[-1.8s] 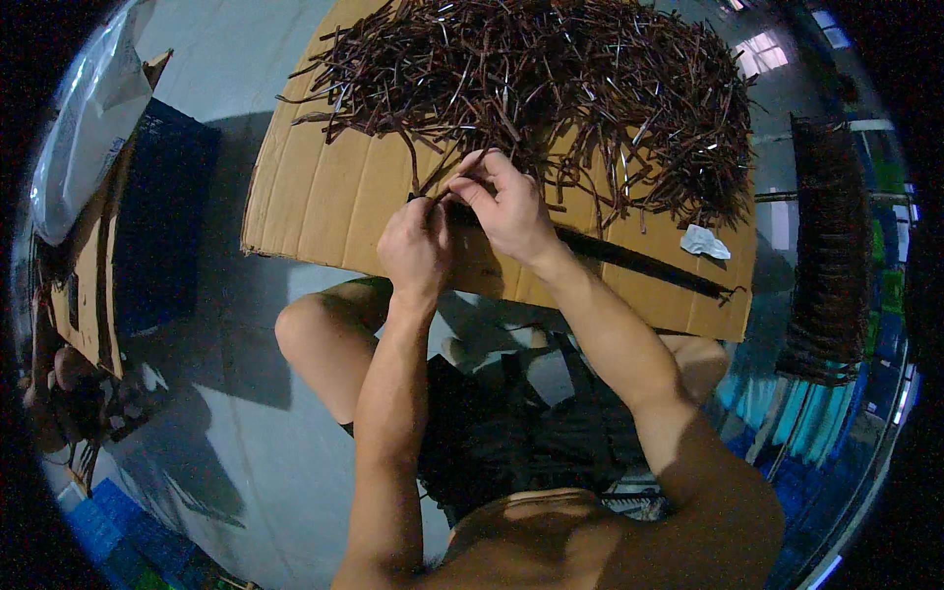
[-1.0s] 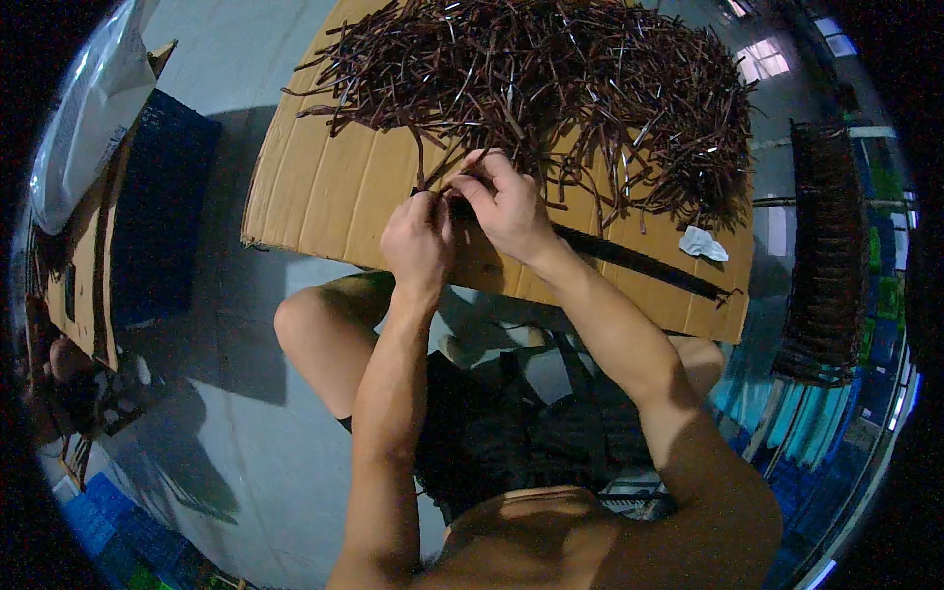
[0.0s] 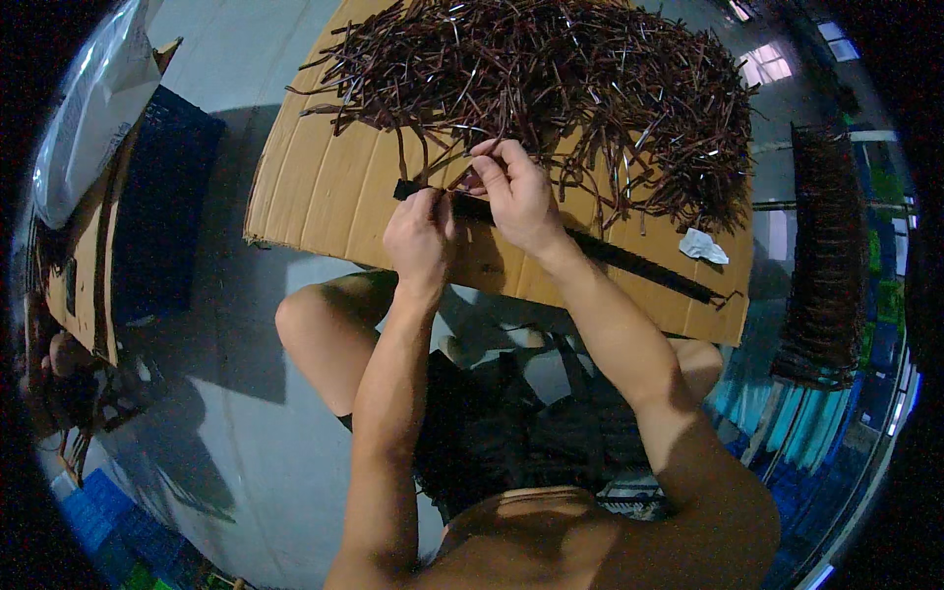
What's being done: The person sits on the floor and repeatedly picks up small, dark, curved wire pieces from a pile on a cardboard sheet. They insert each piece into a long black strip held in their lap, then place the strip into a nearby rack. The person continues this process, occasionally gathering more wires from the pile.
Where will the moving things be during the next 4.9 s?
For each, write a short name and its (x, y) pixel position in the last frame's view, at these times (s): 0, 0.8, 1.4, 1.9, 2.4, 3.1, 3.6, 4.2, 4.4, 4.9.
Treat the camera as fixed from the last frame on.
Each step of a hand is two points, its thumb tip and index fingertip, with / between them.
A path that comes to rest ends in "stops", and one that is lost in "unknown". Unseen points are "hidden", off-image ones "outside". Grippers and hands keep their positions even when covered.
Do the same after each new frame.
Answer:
long black strip: (566, 240) (568, 235) (547, 231) (554, 230) (533, 227) (522, 226) (537, 235) (564, 246) (562, 242) (525, 232)
dark curved wire piece: (425, 155) (419, 152) (396, 148) (391, 148) (381, 149) (359, 151) (391, 149) (388, 150) (388, 150) (365, 147)
dark curved wire piece: (470, 171) (447, 165) (419, 152) (414, 152) (402, 149) (381, 154) (411, 151) (408, 153) (408, 152) (384, 150)
dark curved wire piece: hidden hidden (470, 166) (449, 162) (432, 157) (414, 157) (439, 159) (437, 160) (436, 159) (411, 152)
dark curved wire piece: hidden hidden hidden hidden hidden hidden (508, 175) (471, 172) (467, 175) (433, 159)
right hand: (478, 158)/(474, 155) (451, 177)/(448, 167) (466, 164)/(466, 153) (445, 179)/(448, 163) (501, 147)/(504, 126) (552, 115)/(553, 101) (520, 167)/(533, 160) (462, 183)/(465, 172) (459, 187)/(465, 176) (504, 169)/(518, 139)

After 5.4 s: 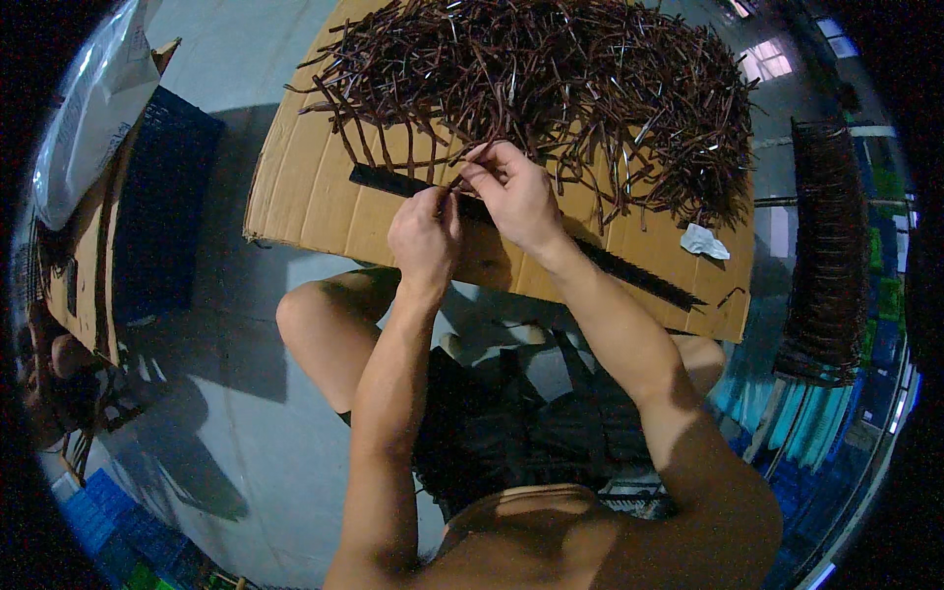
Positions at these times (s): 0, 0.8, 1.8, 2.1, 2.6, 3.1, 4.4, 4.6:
long black strip: (524, 227) (525, 225) (523, 231) (518, 236) (504, 230) (506, 231) (491, 226) (486, 225)
dark curved wire piece: (366, 143) (361, 143) (357, 140) (355, 137) (356, 138) (340, 130) (321, 130) (317, 129)
dark curved wire piece: (385, 146) (382, 147) (376, 144) (375, 142) (376, 143) (360, 135) (338, 134) (336, 134)
dark curved wire piece: (410, 149) (407, 150) (403, 149) (400, 147) (401, 149) (382, 141) (361, 139) (360, 139)
dark curved wire piece: (434, 155) (430, 155) (426, 154) (423, 153) (423, 155) (404, 146) (382, 145) (381, 145)
dark curved wire piece: (463, 171) (468, 172) (451, 161) (447, 162) (447, 162) (428, 154) (405, 152) (403, 152)
dark curved wire piece: hidden hidden hidden (547, 141) (489, 183) (454, 163) (429, 160) (427, 158)
dark curved wire piece: hidden hidden hidden hidden hidden (510, 145) (453, 165) (451, 165)
left hand: (450, 194)/(444, 194) (449, 197)/(444, 197) (470, 204)/(458, 199) (466, 207)/(455, 201) (467, 210)/(460, 205) (461, 206)/(445, 208) (464, 209)/(456, 206) (470, 211)/(458, 203)
right hand: (468, 167)/(467, 161) (472, 171)/(471, 163) (544, 156)/(524, 149) (556, 147)/(545, 135) (486, 187)/(484, 183) (522, 145)/(512, 133) (516, 154)/(498, 146) (517, 151)/(509, 139)

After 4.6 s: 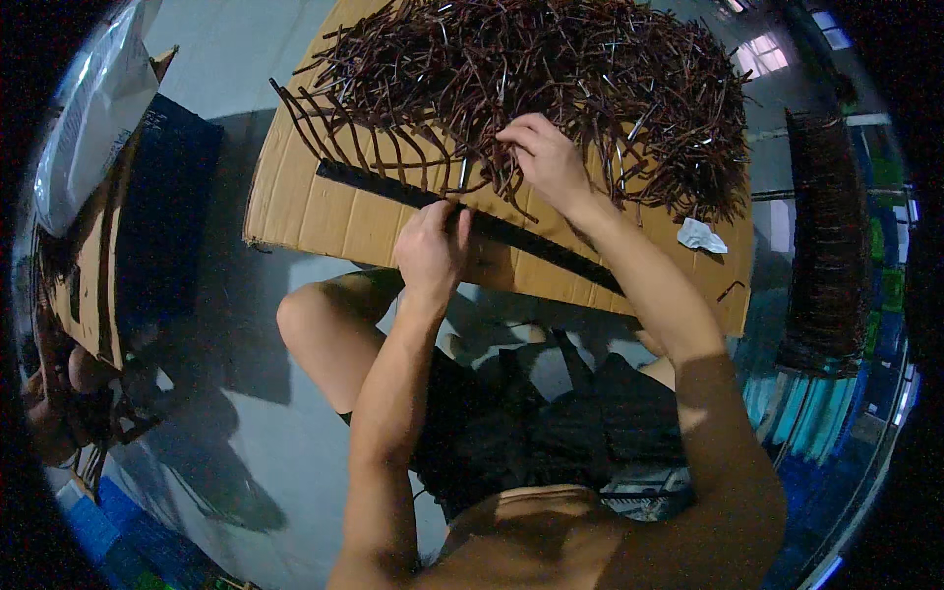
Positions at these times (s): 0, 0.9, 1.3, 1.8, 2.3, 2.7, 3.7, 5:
long black strip: (481, 224) (445, 217) (443, 221) (467, 223) (462, 227) (468, 223) (460, 222) (452, 221)
dark curved wire piece: (314, 133) (282, 137) (269, 136) (305, 117) (301, 119) (306, 113) (287, 114) hidden
dark curved wire piece: (332, 137) (300, 140) (284, 140) (320, 122) (316, 124) (319, 118) (301, 118) hidden
dark curved wire piece: (356, 142) (317, 144) (303, 144) (336, 128) (332, 131) (337, 126) (317, 124) hidden
dark curved wire piece: (376, 147) (335, 149) (322, 148) (354, 135) (349, 137) (357, 134) (334, 131) hidden
dark curved wire piece: (398, 153) (354, 153) (343, 153) (374, 143) (370, 145) (378, 142) (352, 138) hidden
dark curved wire piece: (422, 159) (375, 159) (365, 157) (394, 151) (391, 154) (399, 150) (371, 145) hidden
dark curved wire piece: (445, 165) (397, 164) (388, 160) (417, 157) (413, 160) (423, 156) (393, 151) hidden
dark curved wire piece: (504, 149) (422, 168) (412, 166) (441, 165) (438, 168) (445, 163) (416, 156) hidden
dark curved wire piece: hidden hidden (460, 189) (476, 182) (469, 184) (485, 182) (444, 163) (421, 161)
dark curved wire piece: hidden hidden hidden hidden hidden hidden (488, 184) (443, 165)
left hand: (465, 210)/(454, 203) (426, 206)/(418, 212) (439, 212)/(428, 206) (458, 212)/(448, 212) (455, 216)/(447, 217) (457, 216)/(449, 210) (453, 211)/(442, 207) (441, 208)/(430, 211)
right hand: (511, 150)/(502, 139) (444, 160)/(431, 155) (459, 176)/(461, 163) (476, 186)/(476, 176) (465, 199)/(467, 189) (472, 193)/(476, 185) (478, 179)/(474, 173) (466, 184)/(466, 178)

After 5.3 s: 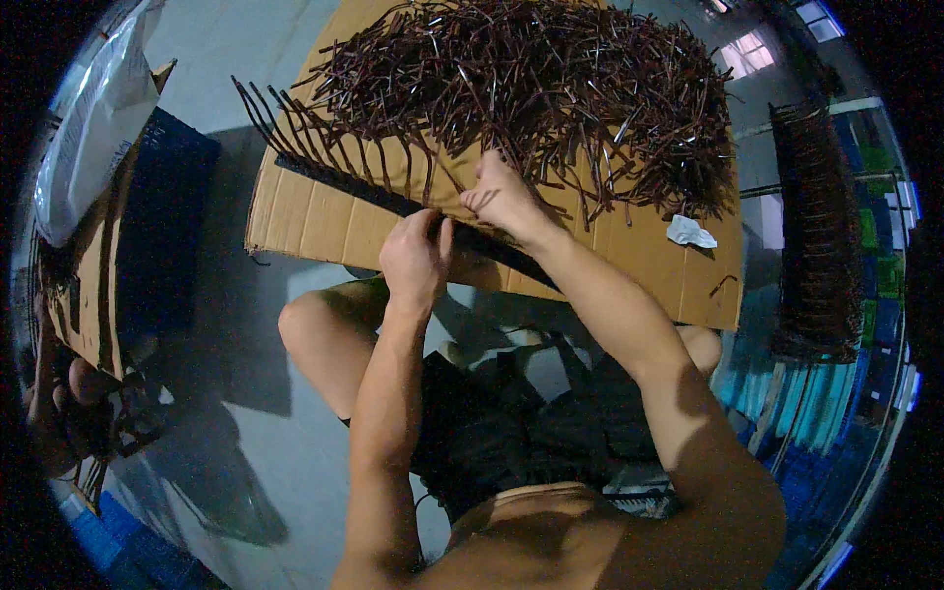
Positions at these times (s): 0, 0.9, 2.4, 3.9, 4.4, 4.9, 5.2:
long black strip: (450, 230) (443, 234) (438, 223) (420, 214) (410, 210) stops
dark curved wire piece: (456, 180) (441, 186) (410, 171) hidden hidden hidden hidden
dark curved wire piece: hidden hidden hidden (497, 194) (462, 192) (431, 177) (424, 177)
left hand: (446, 220)/(433, 215) (436, 220)/(430, 221) (426, 216)/(418, 220) (435, 220)/(427, 213) (439, 221)/(433, 220) (429, 217)/(422, 219) (440, 225)/(432, 219)
right hand: (455, 192)/(469, 177) (452, 204)/(447, 192) (476, 182)/(463, 169) (522, 170)/(510, 168) (459, 195)/(460, 191) (479, 190)/(467, 178) (522, 170)/(509, 158)

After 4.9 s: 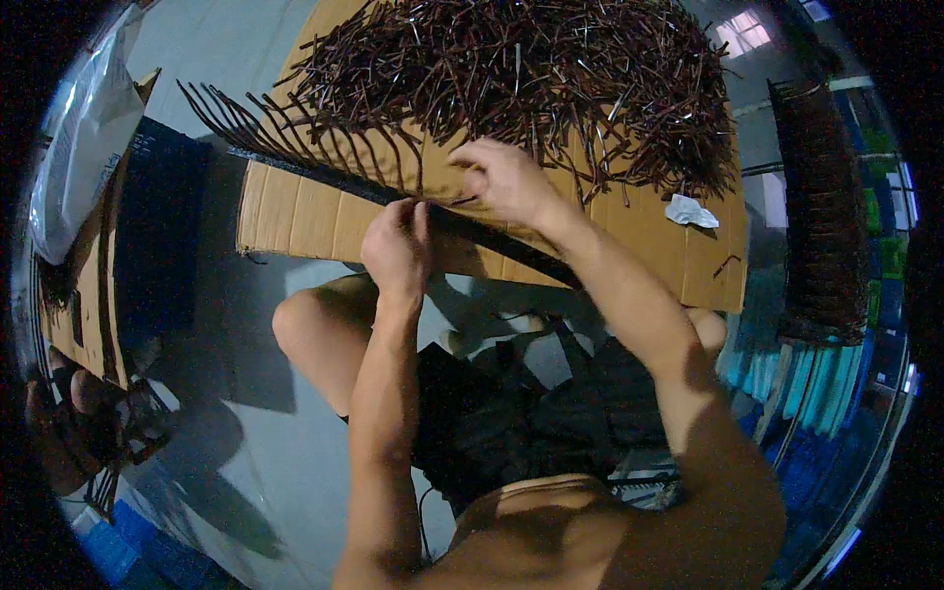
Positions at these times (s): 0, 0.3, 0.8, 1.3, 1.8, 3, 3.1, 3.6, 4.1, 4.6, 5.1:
long black strip: (398, 199) (397, 204) (399, 202) (402, 199) (386, 215) (385, 196) (385, 198) (368, 192) stops
dark curved wire piece: hidden (481, 168) (456, 179) (405, 167) hidden (402, 162) (402, 163) (407, 163) hidden hidden hidden
dark curved wire piece: hidden hidden hidden hidden hidden (510, 143) (504, 145) (456, 180) (425, 174) (417, 167) (418, 166)
dark curved wire piece: hidden hidden hidden hidden hidden hidden hidden hidden hidden (490, 175) (462, 182)
left hand: (419, 207)/(412, 208) (430, 213)/(422, 209) (436, 212)/(429, 211) (412, 203)/(405, 204) (418, 204)/(414, 193) (421, 206)/(414, 205) (430, 209)/(421, 204) (433, 212)/(427, 211) (426, 211)/(418, 210) (438, 213)/(428, 208) (438, 214)/(433, 212)
right hand: (469, 176)/(456, 165) (513, 154)/(500, 142) (443, 197)/(447, 188) (486, 156)/(488, 146) (440, 165)/(447, 158) (498, 142)/(508, 126) (505, 140)/(518, 122) (452, 186)/(454, 179) (441, 185)/(445, 181) (483, 176)/(489, 172) (456, 190)/(458, 184)

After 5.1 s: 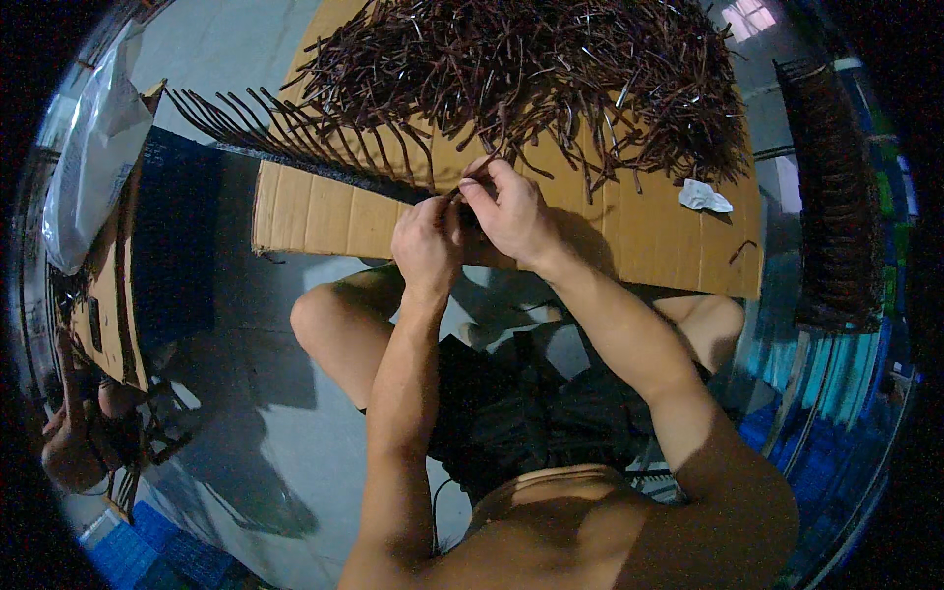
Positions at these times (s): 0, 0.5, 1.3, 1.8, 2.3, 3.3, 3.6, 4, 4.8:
long black strip: (376, 184) (371, 183) (370, 182) (370, 182) (358, 180) stops
dark curved wire piece: (474, 173) (425, 158) (427, 158) hidden hidden hidden hidden hidden hidden
dark curved wire piece: hidden (516, 137) (476, 175) (469, 173) (428, 163) hidden hidden hidden hidden
dark curved wire piece: hidden hidden hidden hidden (501, 147) (437, 163) (435, 161) (436, 162) hidden
dark curved wire piece: hidden hidden hidden hidden hidden hidden (498, 146) (477, 174) (452, 171)
right hand: (467, 181)/(470, 175) (525, 127)/(523, 120) (470, 175)/(477, 165) (458, 183)/(465, 174) (501, 139)/(518, 140) (502, 155)/(487, 143) (514, 146)/(503, 139) (477, 178)/(482, 169) (457, 193)/(457, 179)

